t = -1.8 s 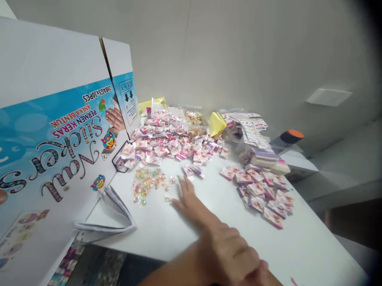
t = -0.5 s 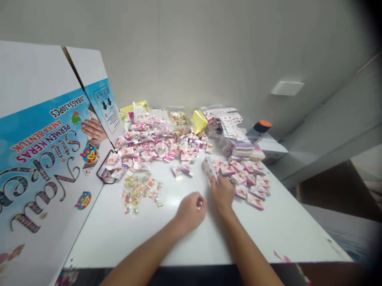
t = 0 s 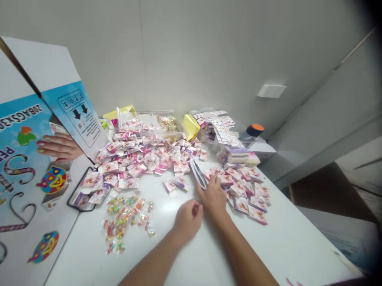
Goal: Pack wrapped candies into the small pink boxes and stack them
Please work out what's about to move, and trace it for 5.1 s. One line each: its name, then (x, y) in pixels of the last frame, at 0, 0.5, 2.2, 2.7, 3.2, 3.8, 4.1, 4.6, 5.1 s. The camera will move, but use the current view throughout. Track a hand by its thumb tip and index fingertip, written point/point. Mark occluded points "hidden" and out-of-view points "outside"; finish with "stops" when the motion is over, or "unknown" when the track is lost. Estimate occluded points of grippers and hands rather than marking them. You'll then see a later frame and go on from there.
nail sticker strip: hidden hidden (195, 233) (193, 217) (187, 222) (184, 205) (184, 205) (184, 204) (161, 224)
right hand: (201, 182)/(208, 178) (200, 181)/(211, 175) (186, 213)/(184, 210) (185, 203)/(185, 206) (191, 195)/(190, 191) (191, 215)/(184, 208) (188, 204)/(186, 194) (184, 207)/(181, 200) (170, 234)/(160, 233)

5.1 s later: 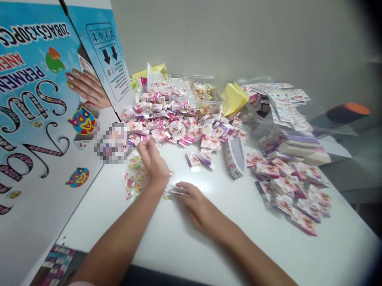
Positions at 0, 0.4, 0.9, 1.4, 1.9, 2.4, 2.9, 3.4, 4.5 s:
nail sticker strip: (178, 190) (198, 181) (213, 168) (221, 174) (223, 168) hidden hidden hidden hidden
small pink and purple box: (193, 160) (193, 160) (194, 168) (203, 176) (207, 178) (200, 179) (198, 181) (200, 181) (196, 185)
clear packet of colorful candy: (169, 195) (189, 183) (212, 169) (222, 175) hidden hidden hidden hidden hidden
right hand: (187, 202)/(175, 197) (198, 188)/(193, 192) (216, 164)/(215, 166) (221, 168)/(219, 170) (217, 168)/(228, 159) (213, 174)/(207, 169) (205, 178)/(205, 173) (204, 181)/(200, 178) (205, 177)/(202, 176)

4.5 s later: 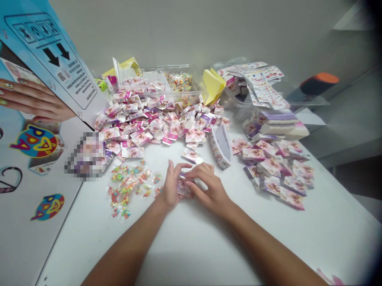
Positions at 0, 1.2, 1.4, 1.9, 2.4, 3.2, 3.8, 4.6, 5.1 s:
small pink and purple box: (184, 187) (201, 176) (321, 165) hidden hidden hidden hidden hidden hidden
nail sticker strip: hidden hidden hidden hidden (228, 202) (189, 177) (193, 174) (197, 164) (231, 157)
left hand: (174, 160)/(192, 167) (187, 165)/(194, 166) (176, 158)/(197, 168) (180, 158)/(195, 171) (220, 203)/(216, 182) (188, 164)/(183, 164) (193, 169)/(185, 163) (184, 170)/(191, 161) (191, 166)/(196, 166)
right hand: (189, 179)/(186, 178) (209, 167)/(206, 168) (311, 157)/(307, 157) (240, 174)/(245, 184) (243, 210)/(245, 217) (195, 179)/(195, 169) (195, 174)/(191, 167) (199, 174)/(189, 166) (221, 169)/(225, 150)

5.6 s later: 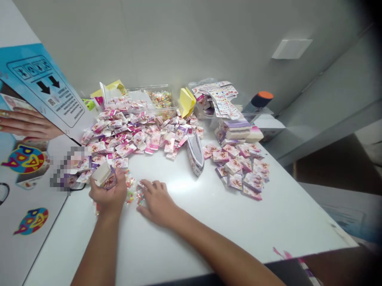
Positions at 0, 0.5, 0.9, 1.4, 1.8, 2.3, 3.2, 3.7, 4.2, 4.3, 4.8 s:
small pink and purple box: (104, 176) (132, 177) (150, 176) (155, 178) (161, 181) (166, 187) (161, 186) (163, 185) (164, 190) stops
nail sticker strip: (142, 186) (159, 176) (169, 178) (171, 179) (177, 170) (173, 176) hidden hidden hidden hidden hidden
clear packet of colorful candy: (140, 195) (154, 178) (165, 181) (169, 182) (176, 178) hidden hidden hidden hidden hidden hidden
left hand: (121, 169)/(106, 169) (142, 176)/(135, 171) (161, 174)/(158, 172) (168, 178)/(162, 178) (172, 182)/(168, 180) (171, 184)/(173, 185) (168, 185)/(167, 182) (167, 189)/(166, 188) (163, 180)/(170, 184) (161, 180)/(167, 186) (161, 178)/(170, 181)
right hand: (138, 207)/(139, 190) (157, 185)/(152, 184) (168, 181)/(166, 166) (168, 185)/(168, 177) (176, 169)/(176, 166) (173, 174)/(170, 176) (168, 184)/(161, 174) (164, 186)/(158, 191) (168, 183)/(162, 183) stops

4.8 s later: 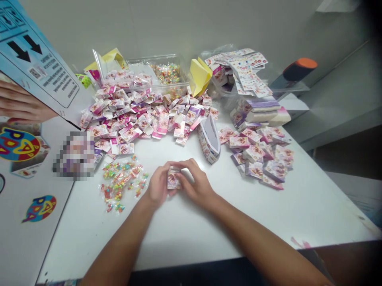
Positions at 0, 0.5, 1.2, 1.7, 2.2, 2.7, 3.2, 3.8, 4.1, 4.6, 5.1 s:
small pink and purple box: (174, 179) (176, 182) (180, 182) (179, 182) (178, 182) (177, 182) (174, 188) (170, 186) (178, 184) (178, 180) (179, 175)
right hand: (180, 174)/(173, 171) (176, 173)/(179, 176) (177, 174)/(182, 172) unknown

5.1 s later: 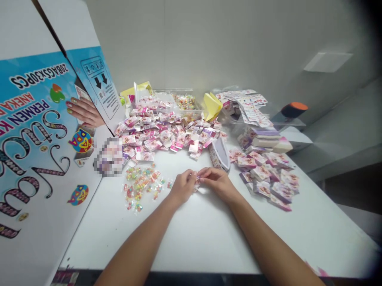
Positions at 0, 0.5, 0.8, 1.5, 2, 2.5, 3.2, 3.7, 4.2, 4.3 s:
right hand: (201, 181)/(204, 181) (197, 178)/(199, 177) (196, 179)/(199, 177) (197, 180)/(196, 174) (203, 177)/(198, 173) (202, 177)/(198, 172) (202, 175)/(197, 169) stops

